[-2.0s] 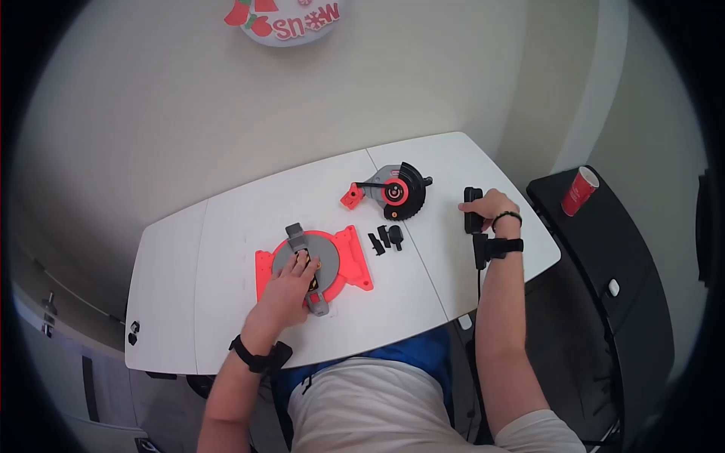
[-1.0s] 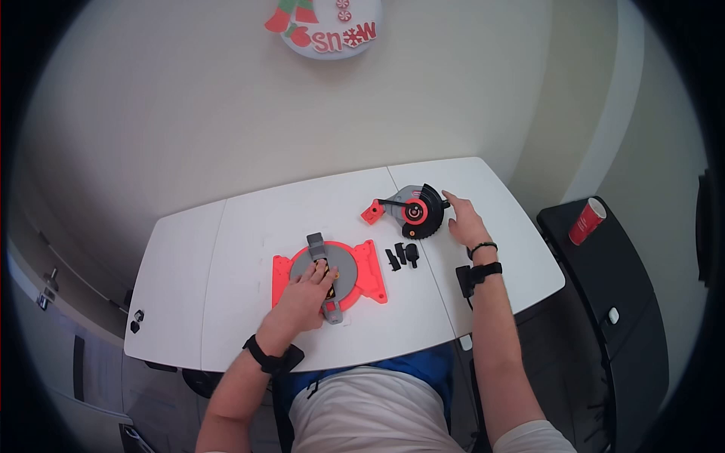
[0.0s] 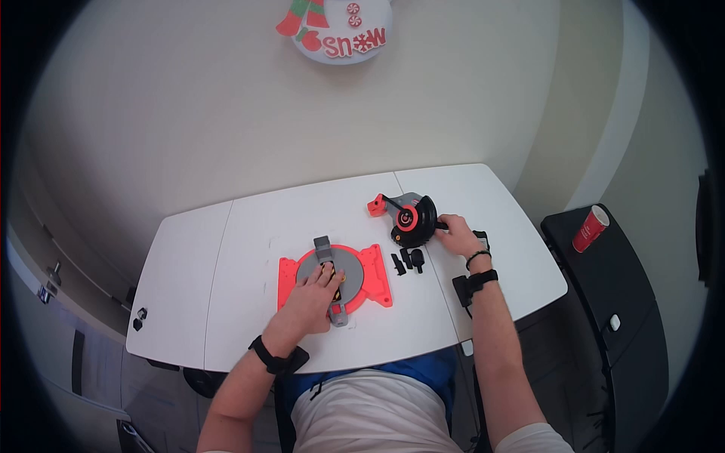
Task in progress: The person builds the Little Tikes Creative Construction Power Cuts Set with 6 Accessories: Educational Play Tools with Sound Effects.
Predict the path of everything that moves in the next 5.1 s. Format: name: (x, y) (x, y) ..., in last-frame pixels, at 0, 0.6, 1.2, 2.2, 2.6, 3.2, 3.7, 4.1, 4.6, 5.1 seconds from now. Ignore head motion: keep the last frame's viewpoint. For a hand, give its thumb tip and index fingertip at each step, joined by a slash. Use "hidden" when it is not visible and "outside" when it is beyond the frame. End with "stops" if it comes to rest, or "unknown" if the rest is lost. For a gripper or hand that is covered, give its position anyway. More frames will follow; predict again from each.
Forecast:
toy miter saw head with black blade guard: (409, 219) (412, 207) (420, 211) (349, 227) (344, 248) (339, 251) (335, 256) (337, 257) (330, 241) (340, 228)
right hand: (435, 228)/(435, 220) (430, 205)/(432, 219) (451, 198)/(445, 221) (380, 218)/(395, 229) (370, 238)/(385, 248) (354, 253)/(367, 250) (344, 260)/(371, 259) (341, 265)/(365, 253) (347, 253)/(352, 220) (348, 242)/(364, 217)

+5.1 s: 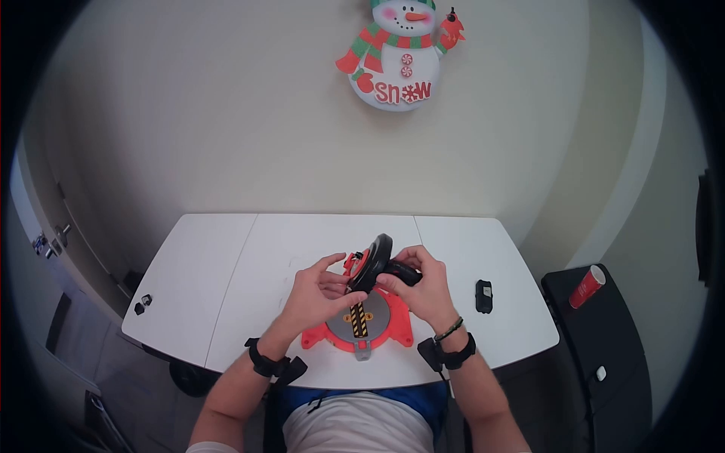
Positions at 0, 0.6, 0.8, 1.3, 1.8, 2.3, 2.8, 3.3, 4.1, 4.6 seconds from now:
toy miter saw head with black blade guard: (373, 264) (355, 252) (359, 262) (362, 266) (364, 270) (363, 272) (363, 272) (361, 274) (363, 280) (370, 275)
left hand: (364, 296)/(346, 253) (342, 270)/(332, 245) (358, 293)/(337, 243) (364, 301)/(341, 241) (366, 312)/(343, 243) (371, 310)/(350, 243) (366, 307)/(349, 241) (366, 307)/(349, 244) (368, 311)/(349, 248) (336, 281)/(338, 248)
right hand: (380, 277)/(396, 258) (381, 272)/(390, 241) (390, 267)/(390, 250) (389, 272)/(394, 256) (381, 278)/(390, 258) (382, 286)/(385, 264) (382, 285)/(381, 264) (381, 288)/(381, 266) (383, 293)/(381, 269) (401, 266)/(414, 226)

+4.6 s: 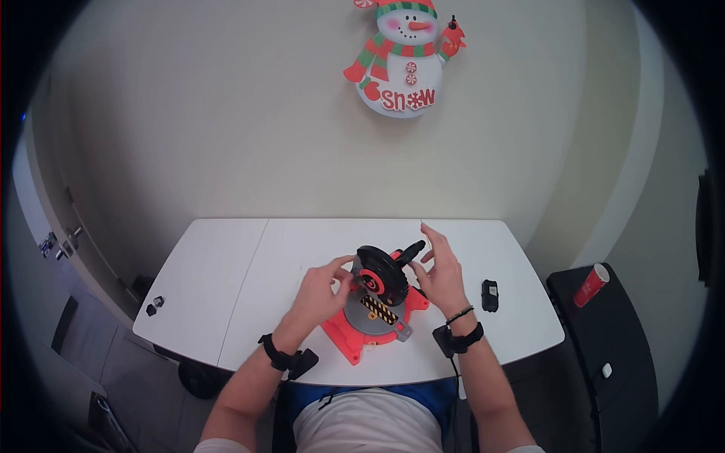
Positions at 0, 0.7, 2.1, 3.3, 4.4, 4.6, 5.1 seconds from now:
toy miter saw head with black blade guard: (381, 273) (383, 270) (389, 283) (389, 278) (364, 268) stops
red and gray toy saw base: (375, 309) (374, 307) (375, 305) (373, 302) (361, 304) stops
left hand: (348, 279)/(350, 248) (342, 290)/(343, 276) (347, 297)/(344, 276) (344, 291)/(340, 277) (330, 325)/(333, 279) (327, 325)/(333, 280) (324, 319)/(334, 277)
right hand: (410, 264)/(422, 225) (425, 262)/(411, 236) (432, 273)/(422, 268) (429, 270)/(416, 257) (434, 287)/(430, 279) (434, 292)/(429, 286) (429, 294)/(433, 287)

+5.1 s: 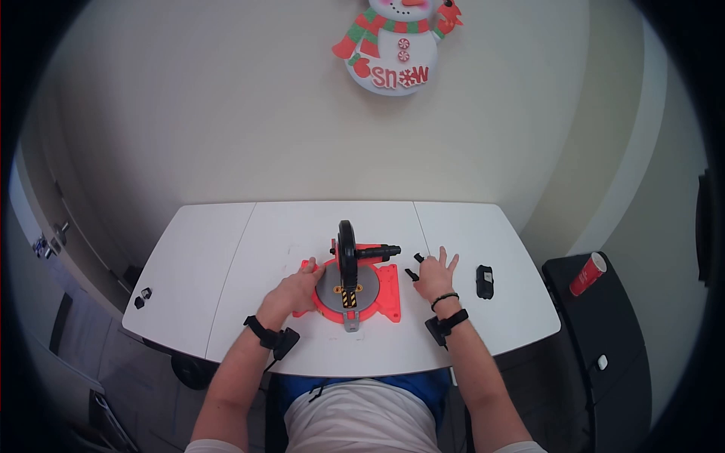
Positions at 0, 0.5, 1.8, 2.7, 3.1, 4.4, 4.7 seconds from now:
small black plastic fence piece: (412, 275) (408, 279) (377, 277) stops
right hand: (420, 279)/(424, 272) (417, 275)/(418, 271) (395, 275)/(387, 271) (396, 273)/(394, 271) (395, 270)/(393, 271) (383, 272)/(381, 271) (387, 271)/(381, 271)

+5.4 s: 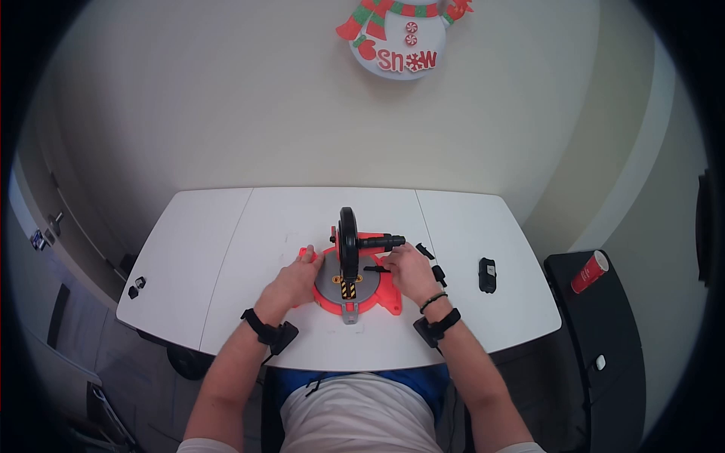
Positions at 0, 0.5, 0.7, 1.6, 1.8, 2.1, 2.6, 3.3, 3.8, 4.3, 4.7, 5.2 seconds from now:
small black plastic fence piece: (425, 251) (425, 251) (425, 251) (425, 251) (425, 251) (425, 251) (425, 251) (425, 251) (425, 251) (426, 252) (426, 261) (399, 294)
left hand: (310, 297)/(320, 249) (310, 295)/(321, 250) (310, 294)/(321, 251) (310, 295)/(322, 249) (311, 296)/(322, 248) (312, 295)/(324, 249) (314, 292)/(328, 250) (316, 296)/(328, 246) (313, 294)/(325, 247) (310, 293)/(324, 248) (315, 297)/(326, 249) (325, 256)/(319, 237)
right hand: (395, 264)/(387, 264) (403, 261)/(396, 262) (401, 261)/(395, 262) (396, 259)/(391, 256) (399, 260)/(397, 259) (397, 263)/(396, 261) (398, 261)/(396, 259) (401, 260)/(401, 256) (432, 269)/(450, 261) (424, 270)/(433, 259) (434, 264)/(434, 261) (417, 292)/(419, 289)

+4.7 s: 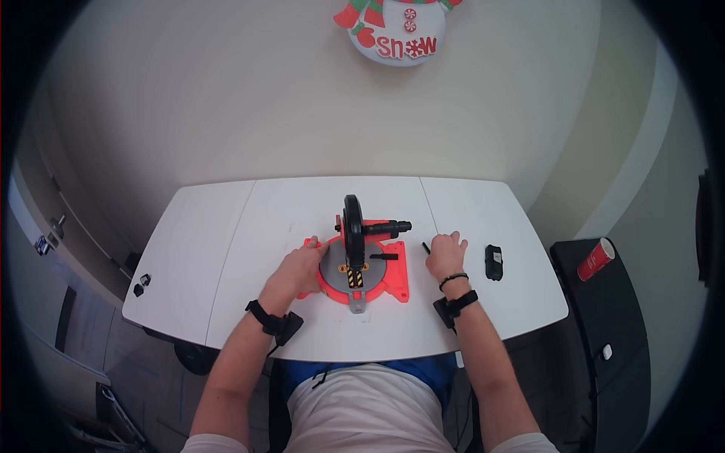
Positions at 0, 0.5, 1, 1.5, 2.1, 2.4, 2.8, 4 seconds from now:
small black plastic fence piece: (427, 249) (396, 282) (325, 251) stops
left hand: (316, 287)/(325, 239) (322, 245)/(317, 227) (318, 252)/(324, 243) (311, 254)/(309, 249) (313, 255)/(312, 250) (315, 255)/(314, 251) (315, 254)/(315, 250) (316, 246)/(314, 242)
right hand: (436, 252)/(436, 249) (416, 280)/(418, 277) (370, 264)/(378, 246) (409, 238)/(418, 227) (408, 237)/(417, 231) (407, 238)/(418, 235) (409, 240)/(421, 237) (413, 240)/(424, 239)

